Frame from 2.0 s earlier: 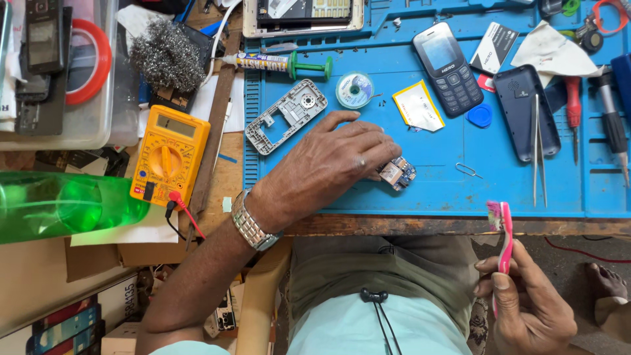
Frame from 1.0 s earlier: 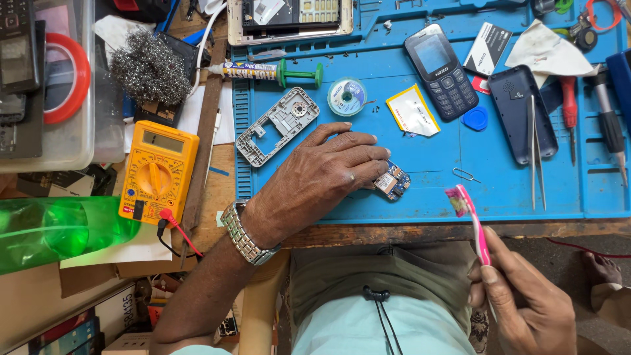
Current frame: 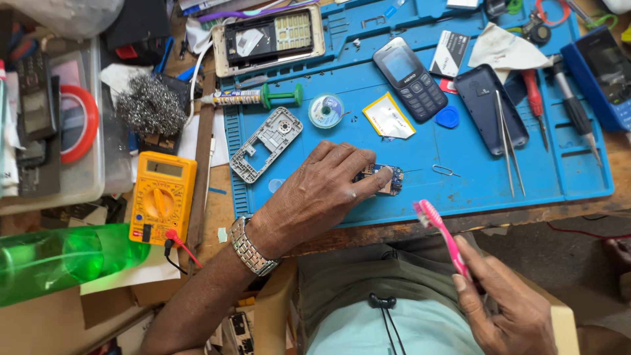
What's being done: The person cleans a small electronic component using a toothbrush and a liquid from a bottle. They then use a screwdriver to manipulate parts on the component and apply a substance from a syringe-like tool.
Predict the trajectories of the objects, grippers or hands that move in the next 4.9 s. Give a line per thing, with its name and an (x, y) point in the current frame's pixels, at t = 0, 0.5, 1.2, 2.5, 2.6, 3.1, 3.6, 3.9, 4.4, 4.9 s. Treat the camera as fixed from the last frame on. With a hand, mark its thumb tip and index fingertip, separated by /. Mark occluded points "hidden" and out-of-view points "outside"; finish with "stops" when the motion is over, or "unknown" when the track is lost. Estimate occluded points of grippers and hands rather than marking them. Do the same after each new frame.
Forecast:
pink toothbrush: (446, 240) (446, 241) (432, 252) (441, 148) (442, 141) (461, 214) (417, 272) (430, 245) (365, 251) (371, 246)
phone circuit board: (380, 178) (382, 179) (380, 182) (402, 191) (400, 190) (396, 182) (392, 183) (379, 173) stops
left hand: (365, 189)/(386, 174) (372, 192)/(390, 173) (369, 201)/(388, 170) (390, 206)/(409, 177) (389, 205)/(408, 178) (386, 200)/(403, 172) (379, 200)/(405, 173) (383, 191)/(394, 153) (363, 243)/(369, 245) (368, 239)/(375, 234)
right hand: (457, 276)/(465, 237) (454, 280)/(463, 239) (445, 287)/(453, 245) (426, 174)/(431, 115) (432, 171)/(442, 112) (471, 249)/(474, 208) (425, 296)/(423, 258) (443, 281)/(443, 243) (418, 235)/(416, 223) (418, 275)/(388, 238)

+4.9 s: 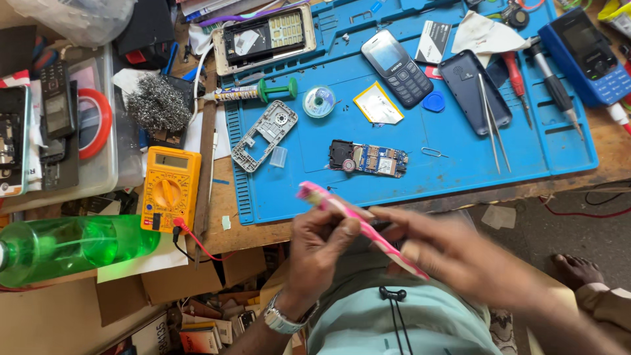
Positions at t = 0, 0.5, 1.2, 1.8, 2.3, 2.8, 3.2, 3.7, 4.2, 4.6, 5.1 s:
pink toothbrush: (363, 228) (457, 182) (422, 169) (430, 182) (486, 200) (415, 188) (413, 193) (415, 190) (424, 204) (426, 191) (425, 199)
phone circuit board: (368, 159) (388, 165) (388, 164) (385, 171) (388, 173) stops
left hand: (359, 221)/(367, 217) (378, 177)/(388, 155) (374, 173)/(383, 156) (374, 177)/(381, 160) (372, 186)/(378, 169) (376, 188)/(379, 173) (383, 188)/(381, 175) (377, 188)/(376, 180) (377, 188)/(380, 176) (377, 184)/(381, 175) (383, 187)/(384, 174)
right hand: (408, 254)/(380, 220) (477, 214)/(472, 179) (463, 220)/(447, 186) (466, 220)/(443, 182) (513, 234)/(504, 198) (437, 248)/(427, 211) (423, 245)/(419, 210) (432, 242)/(424, 206) (439, 245)/(432, 209) (446, 235)/(435, 196) (436, 229)/(431, 197)

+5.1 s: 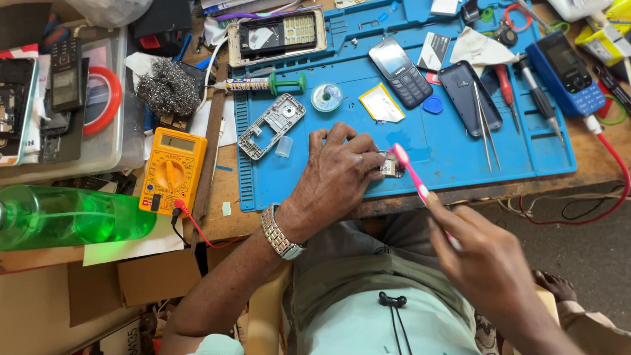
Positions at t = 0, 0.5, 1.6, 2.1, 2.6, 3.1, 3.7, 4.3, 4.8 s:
pink toothbrush: (421, 189) (430, 181) (435, 198) (419, 181) (418, 182) (415, 189) (419, 190) (422, 171) (440, 21)
left hand: (384, 175)/(385, 163) (380, 176)/(383, 164) (378, 176)/(381, 164) (373, 171)/(377, 164) (377, 171)/(378, 162) (379, 170)/(380, 161) (373, 165)/(375, 162) (376, 170)/(375, 161) (368, 190)/(385, 154)
right hand: (431, 217)/(427, 187) (445, 216)/(439, 181) (457, 236)/(448, 198) (440, 226)/(436, 192) (437, 227)/(427, 191) (433, 231)/(424, 193) (432, 230)/(426, 192) (442, 212)/(436, 177) (451, 51)/(453, 30)

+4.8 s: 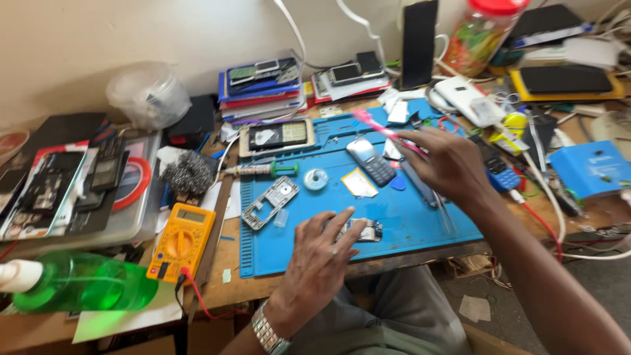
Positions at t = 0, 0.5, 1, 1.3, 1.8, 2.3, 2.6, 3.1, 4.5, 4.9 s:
pink toothbrush: (389, 133) (360, 111) stops
phone circuit board: (361, 231) (350, 224) (350, 228) (346, 234) (348, 237) (350, 240) (359, 225) (359, 229) stops
white tissue: (396, 108) (392, 93) (416, 148) (413, 197) (403, 215) (439, 207) (384, 224) (384, 221) (367, 217) (374, 217)
left hand: (352, 253)/(363, 222) (342, 247)/(340, 217) (340, 245)/(338, 219) (343, 254)/(342, 226) (404, 202)/(406, 190) (343, 160)/(344, 150) (359, 231)/(363, 176) (357, 238)/(358, 182) (355, 238)/(356, 185) (355, 239)/(354, 186)
right hand: (401, 150)/(401, 137) (403, 84)/(404, 80) (438, 151)/(434, 143) (431, 186)/(425, 179) (424, 207)/(418, 197) (462, 206)/(456, 196) (393, 219)/(387, 208) (376, 225)/(380, 211) (387, 258)/(376, 231) (402, 239)/(391, 229)

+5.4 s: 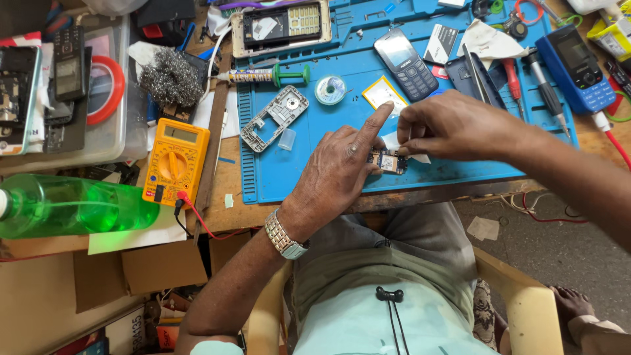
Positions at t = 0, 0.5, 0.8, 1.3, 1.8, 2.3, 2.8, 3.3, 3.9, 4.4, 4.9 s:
white tissue: (404, 146) (402, 138) (404, 137) (442, 137) (389, 146) (487, 118) outside stops
white sheet with yellow border: (385, 96) (385, 96) (385, 96) (385, 96) (385, 96) (385, 96) (385, 96) (385, 96) (369, 100) (377, 88) (377, 88)
clear plastic strip: hidden hidden hidden hidden (393, 118) (388, 115) (312, 112) (316, 123) (321, 135) stops
left hand: (377, 169)/(388, 103) (377, 169)/(384, 101) (375, 170)/(383, 102) (376, 170)/(386, 98) (372, 165)/(387, 105) (373, 171)/(376, 102) (327, 134)/(316, 103) (313, 108)/(319, 95) (311, 171)/(310, 160) (320, 177)/(320, 172) (340, 176)/(340, 166)
right hand: (403, 149)/(401, 141) (437, 168)/(395, 156) (441, 176)/(400, 151) (467, 145)/(457, 124) (403, 150)/(399, 142) (519, 95)/(514, 85) (392, 183)/(390, 144) (431, 148)/(431, 124) (399, 119)/(384, 109) (424, 157)/(417, 144) (410, 174)/(411, 140)

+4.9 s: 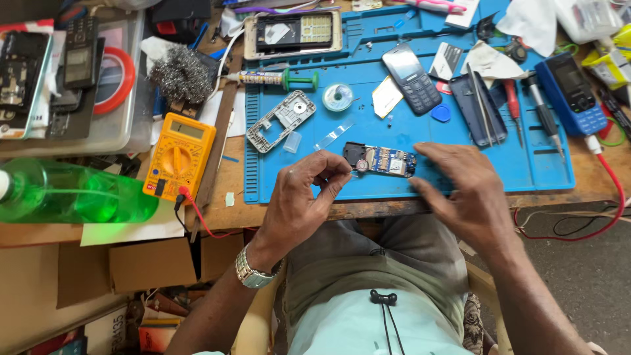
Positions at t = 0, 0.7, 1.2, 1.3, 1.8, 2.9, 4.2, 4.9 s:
purple-labelled syringe with green plunger: hidden hidden hidden hidden hidden hidden (605, 74) (531, 150)
left hand: (348, 176)/(348, 167) (403, 136)/(411, 133) (404, 143)/(404, 139) (405, 143)/(403, 138) (386, 127)/(392, 118) (452, 92)/(456, 84) (448, 106)/(457, 99) (432, 104)/(431, 101)
right hand: (416, 179)/(419, 146) (477, 167)/(485, 155) (477, 164)/(480, 156) (476, 162)/(477, 158) (543, 182)/(553, 183) (489, 10)/(486, 1) (592, 149)/(608, 107) (513, 148)/outside

